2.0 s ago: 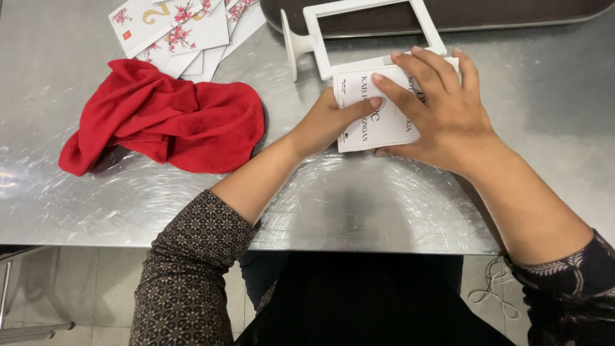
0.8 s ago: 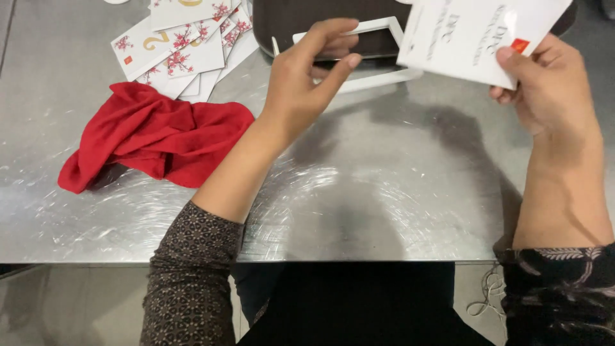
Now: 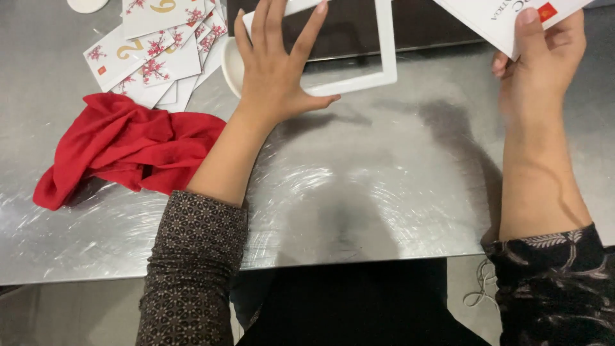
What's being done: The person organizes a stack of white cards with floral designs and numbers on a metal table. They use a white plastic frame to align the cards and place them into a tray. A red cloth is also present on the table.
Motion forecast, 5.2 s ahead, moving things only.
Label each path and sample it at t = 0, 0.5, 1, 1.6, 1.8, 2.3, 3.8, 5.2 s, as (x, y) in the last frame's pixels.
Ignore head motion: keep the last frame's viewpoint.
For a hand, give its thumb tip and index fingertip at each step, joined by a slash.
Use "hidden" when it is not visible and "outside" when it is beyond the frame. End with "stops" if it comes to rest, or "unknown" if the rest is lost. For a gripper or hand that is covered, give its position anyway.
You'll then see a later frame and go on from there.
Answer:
white card printed with DPC text: (504, 14) (488, 28) (482, 29) (485, 29) (481, 29) (481, 28) (465, 38) (405, 66)
white plastic sign frame with round base: (322, 43) (322, 56) (323, 57) (323, 58) (323, 58) (321, 53) (306, 45) (344, 69)
left hand: (339, 100)/(322, 11) (349, 96)/(303, 36) (349, 98)/(310, 37) (347, 99)/(315, 37) (349, 100)/(316, 36) (348, 99)/(315, 33) (338, 81)/(297, 32) (352, 117)/(358, 54)
right hand: (523, 11)/(528, 12) (523, 30)/(528, 25) (515, 31)/(521, 25) (522, 28)/(524, 24) (517, 29)/(519, 25) (519, 32)/(516, 36) (499, 38)/(496, 57) (434, 73)/(432, 73)

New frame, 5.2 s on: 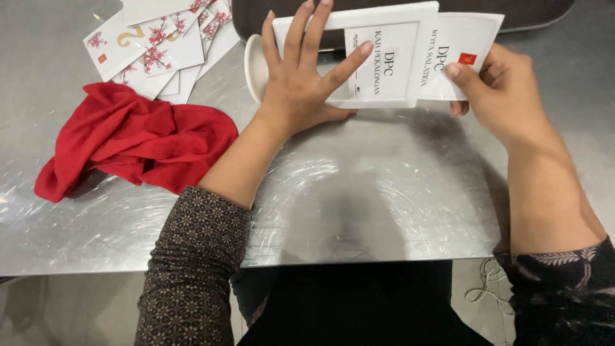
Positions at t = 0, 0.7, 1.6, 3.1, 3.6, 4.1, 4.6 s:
white card printed with DPC text: (418, 58) (385, 72) (375, 66) (371, 62) (376, 65) outside (367, 15)
white plastic sign frame with round base: (354, 60) (369, 69) (372, 64) (373, 59) (378, 63) (372, 2) (367, 20)
left hand: (360, 111)/(370, 44) (370, 116)/(381, 47) (397, 101)/(382, 42) (291, 69)/(276, 38) (288, 76)/(284, 41) (308, 86)/(295, 73) (368, 137)/(335, 62)
right hand: (449, 65)/(447, 65) (442, 64)/(447, 68) (434, 59)/(457, 45) (412, 63)/(436, 41) (424, 56)/(443, 36) (372, 98)/(390, 48) (395, 77)/(398, 39)

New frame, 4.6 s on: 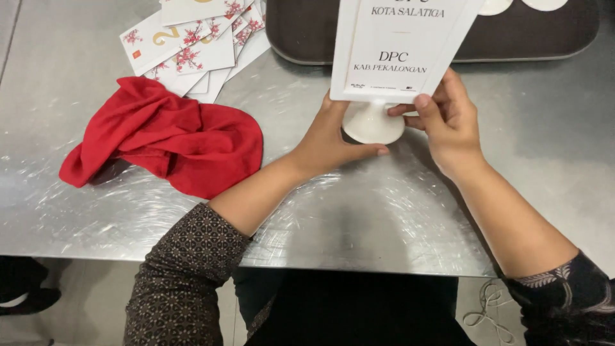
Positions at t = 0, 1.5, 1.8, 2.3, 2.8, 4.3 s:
white card printed with DPC text: (402, 34) (388, 68) (376, 41) outside (45, 39) hidden
white plastic sign frame with round base: (401, 38) (386, 73) (373, 49) (221, 2) (62, 45) (79, 62)
red cloth: (165, 136) (165, 136) (165, 136) (165, 136) (174, 142) (402, 131)
left hand: (392, 149)/(364, 75) (351, 113)/(352, 99) (349, 103)/(344, 68) (239, 54)/(235, 37) (94, 28)/(91, 31) (79, 45)/(58, 55)
right hand: (423, 94)/(428, 58) (414, 96)/(411, 87) (406, 64)/(404, 66) (278, 14)/outside (233, 162)/(201, 165) (401, 141)/(362, 134)

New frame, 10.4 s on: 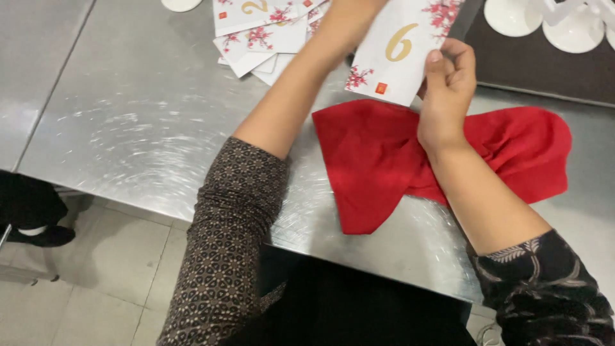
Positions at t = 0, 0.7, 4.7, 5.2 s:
floral card with gold number 6: (402, 44) (421, 34) (463, 59) (456, 46)
left hand: outside (418, 4)/(422, 1) unknown
right hand: (435, 53)/(440, 50) (456, 48)/(458, 51) (470, 55)/(459, 53) (481, 53)/(473, 54)

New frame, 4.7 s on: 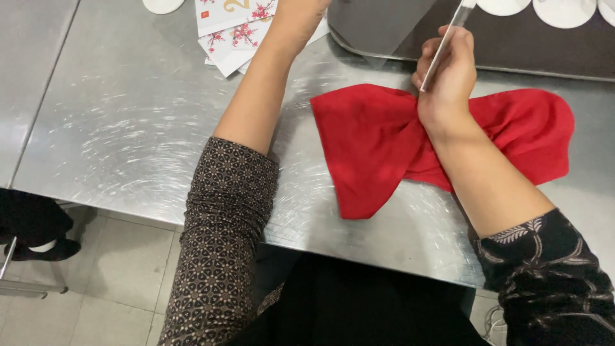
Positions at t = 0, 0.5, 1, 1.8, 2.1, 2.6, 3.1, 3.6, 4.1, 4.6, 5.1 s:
floral card with gold number 6: (448, 40) (438, 27) (421, 30) (405, 40) (392, 45) (386, 42) (383, 44) (385, 43) (382, 35) (434, 23) (429, 20)
right hand: (454, 36)/(443, 34) (464, 33)/(456, 35) (448, 35)/(448, 34) (431, 43)/(436, 32) (409, 53)/(416, 33) (399, 52)/(409, 26) (397, 56)/(404, 29) (400, 53)/(415, 28) (422, 41)/(426, 17) (460, 24)/(460, 19) (462, 23)/(464, 13)

